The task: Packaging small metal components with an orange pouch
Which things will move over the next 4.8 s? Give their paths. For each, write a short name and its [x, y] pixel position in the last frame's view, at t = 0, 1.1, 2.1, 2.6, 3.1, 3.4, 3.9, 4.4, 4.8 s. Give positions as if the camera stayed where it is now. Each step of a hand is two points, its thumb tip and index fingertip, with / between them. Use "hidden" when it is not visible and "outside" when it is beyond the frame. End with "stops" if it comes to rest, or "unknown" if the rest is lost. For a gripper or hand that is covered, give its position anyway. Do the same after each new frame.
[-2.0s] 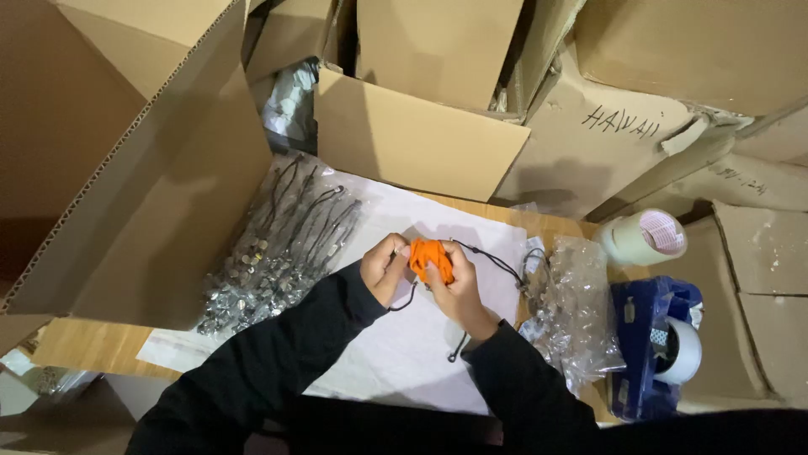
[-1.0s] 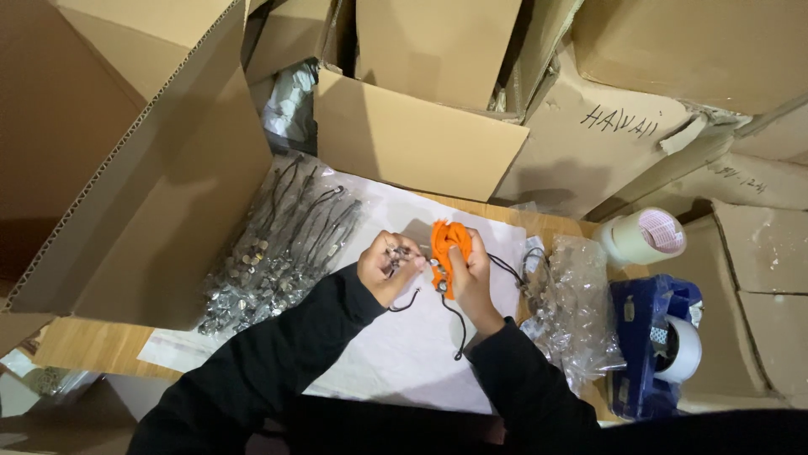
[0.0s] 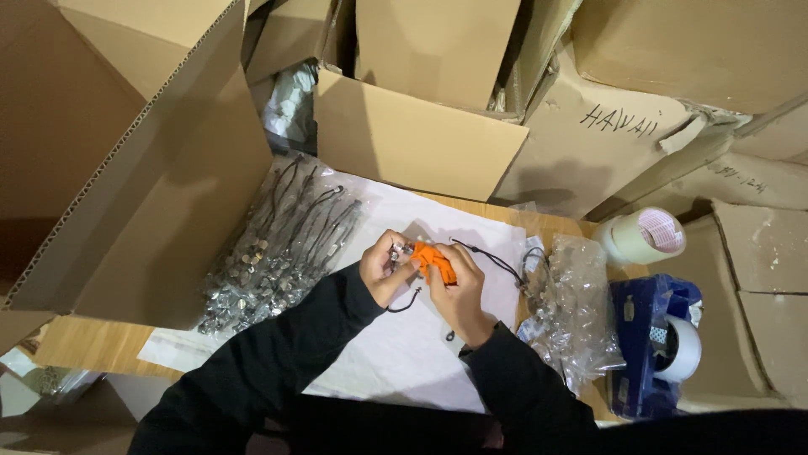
orange cloth pouch: [433, 263] [428, 273] [433, 281] [429, 281] [423, 273] [433, 271] stops
silver bead necklace with black cord: [400, 253] [400, 249] [396, 247] [386, 239] [381, 237] [386, 244] [376, 241] stops
left hand: [415, 263]/[404, 254] [403, 243]/[406, 252] [386, 239]/[394, 244] [373, 232]/[384, 235] [360, 225]/[366, 234] [422, 268]/[379, 240] [405, 246]/[368, 230] stops
right hand: [435, 258]/[432, 249] [426, 267]/[428, 248] [436, 258]/[430, 252] [430, 262]/[428, 251] [423, 262]/[430, 245] [429, 255]/[436, 244] [450, 244]/[434, 236] [424, 261]/[433, 244] [428, 266]/[437, 254]

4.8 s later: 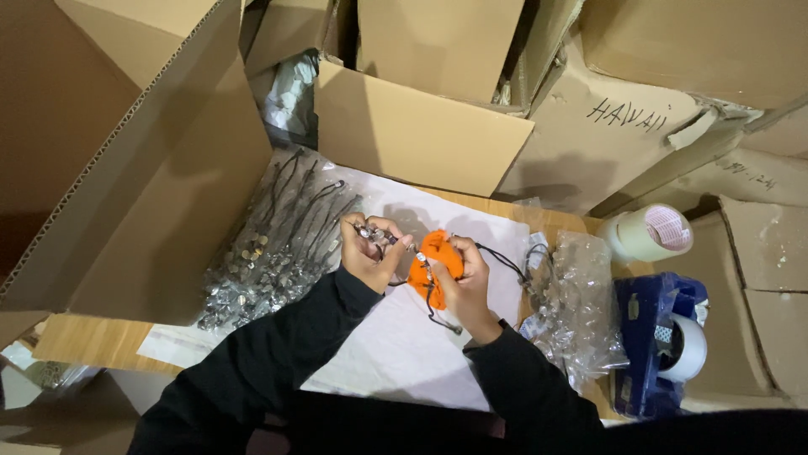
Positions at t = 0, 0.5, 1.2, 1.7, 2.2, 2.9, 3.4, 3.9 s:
orange cloth pouch: [434, 267] [414, 278] [426, 282] [430, 273] [435, 275] [435, 278] [457, 274] [466, 262]
silver bead necklace with black cord: [381, 238] [365, 231] [375, 235] [389, 239] [384, 238] [374, 232] [355, 225] [345, 216]
left hand: [406, 238]/[369, 229] [391, 225]/[360, 221] [401, 237]/[367, 223] [412, 239]/[386, 231] [403, 235]/[381, 229] [391, 226]/[369, 226] [368, 215]/[350, 221] [355, 206]/[338, 213]
right hand: [431, 262]/[441, 250] [414, 268]/[414, 253] [429, 261]/[437, 252] [435, 256]/[451, 251] [430, 253]/[440, 239] [425, 260]/[435, 243] [453, 241]/[455, 233] [475, 229]/[487, 220]

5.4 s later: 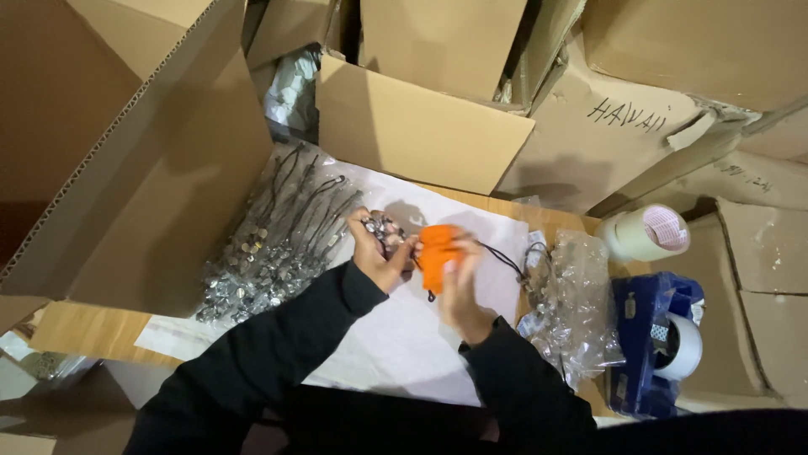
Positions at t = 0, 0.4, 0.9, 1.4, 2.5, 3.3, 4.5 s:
orange cloth pouch: [438, 255] [417, 251] [420, 251] [434, 257] [426, 269] [425, 276] [435, 272]
silver bead necklace with black cord: [384, 230] [378, 227] [382, 226] [386, 229] [384, 230] [318, 194] [342, 207]
left hand: [415, 242]/[383, 221] [400, 242]/[371, 218] [402, 240]/[375, 219] [407, 242]/[381, 219] [409, 243]/[378, 219] [362, 188]/[315, 183] [370, 207]/[333, 200]
right hand: [445, 255]/[451, 240] [413, 259]/[412, 241] [415, 255]/[416, 241] [431, 245]/[433, 232] [428, 262]/[434, 255] [420, 267]/[428, 260] [437, 248]/[438, 238]

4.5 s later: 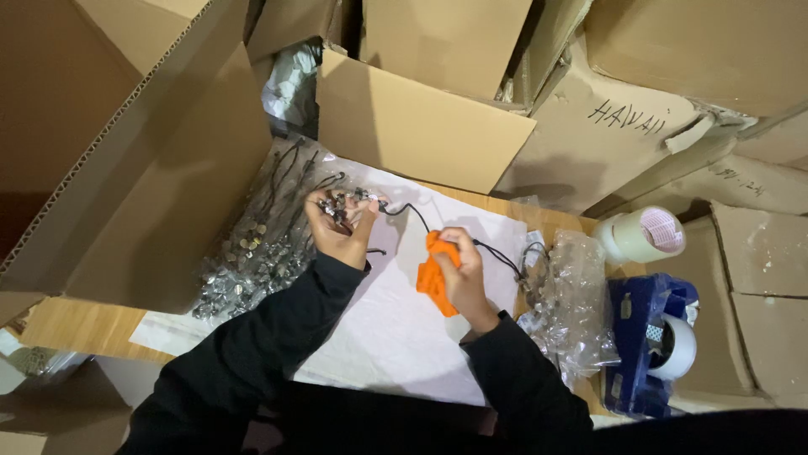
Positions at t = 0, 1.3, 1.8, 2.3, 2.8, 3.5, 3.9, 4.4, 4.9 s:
orange cloth pouch: [437, 272] [423, 260] [430, 268] [428, 273] [412, 294] [452, 257] [487, 245] [426, 247] [425, 254]
silver bead necklace with black cord: [345, 205] [391, 236] [396, 254] [365, 221] [329, 195] [347, 202] [381, 228] stops
left hand: [373, 206]/[336, 197] [415, 243]/[384, 229] [416, 250]/[391, 251] [391, 212]/[361, 223] [365, 190]/[319, 202] [379, 207]/[335, 197] [414, 241]/[381, 216] [405, 250]/[378, 219] [405, 249]/[379, 222]
right hand: [439, 248]/[441, 237] [433, 250]/[428, 229] [433, 252]/[441, 243] [431, 255]/[437, 245] [408, 290]/[415, 273] [465, 222]/[480, 217] [485, 248]/[520, 244] [416, 257]/[412, 235] [423, 254]/[428, 232]

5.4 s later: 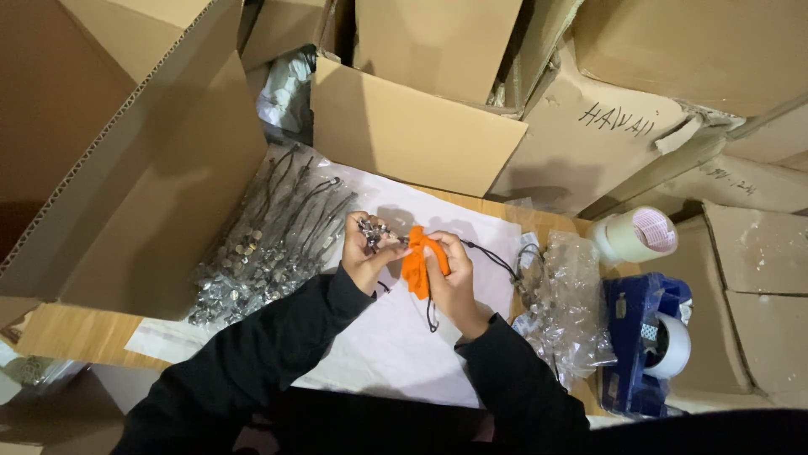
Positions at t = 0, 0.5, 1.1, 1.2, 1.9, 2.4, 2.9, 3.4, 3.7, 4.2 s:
right hand: [429, 250]/[428, 238] [421, 255]/[418, 243] [434, 253]/[436, 246] [432, 251]/[434, 243] [423, 249]/[436, 244] [454, 235]/[460, 228] [418, 259]/[427, 245] [428, 248]/[429, 238] [425, 244]/[424, 232] [419, 258]/[427, 248]

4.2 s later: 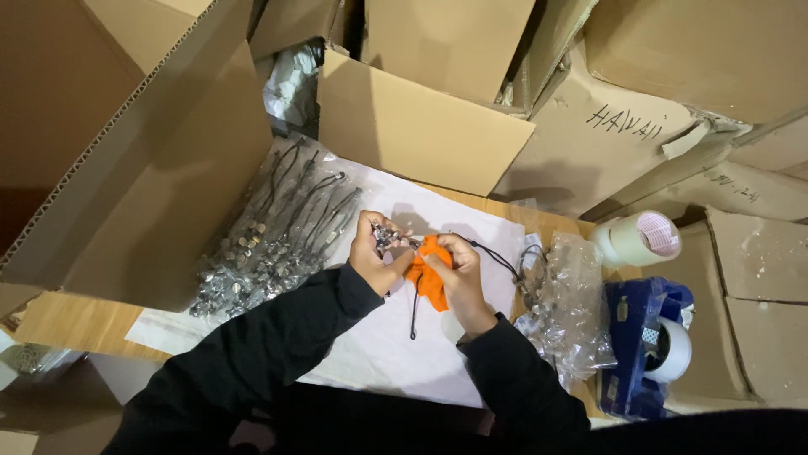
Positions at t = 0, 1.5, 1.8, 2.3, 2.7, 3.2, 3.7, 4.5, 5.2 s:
orange cloth pouch: [431, 272] [437, 263] [420, 262] [428, 272] [437, 262] [427, 268] [431, 270] [430, 252] [440, 265]
left hand: [411, 249]/[388, 231] [415, 239]/[395, 233] [402, 231]/[391, 230] [410, 238]/[397, 235] [401, 230]/[391, 232] [410, 237]/[397, 236] [414, 237]/[394, 242] [409, 248]/[401, 238] [418, 245]/[403, 242]
right hand: [423, 256]/[430, 246] [460, 234]/[462, 234] [406, 257]/[412, 256] [418, 254]/[434, 259] [454, 235]/[458, 235] [417, 254]/[420, 248] [428, 250]/[435, 257] [419, 254]/[410, 241] [444, 243]/[440, 244]

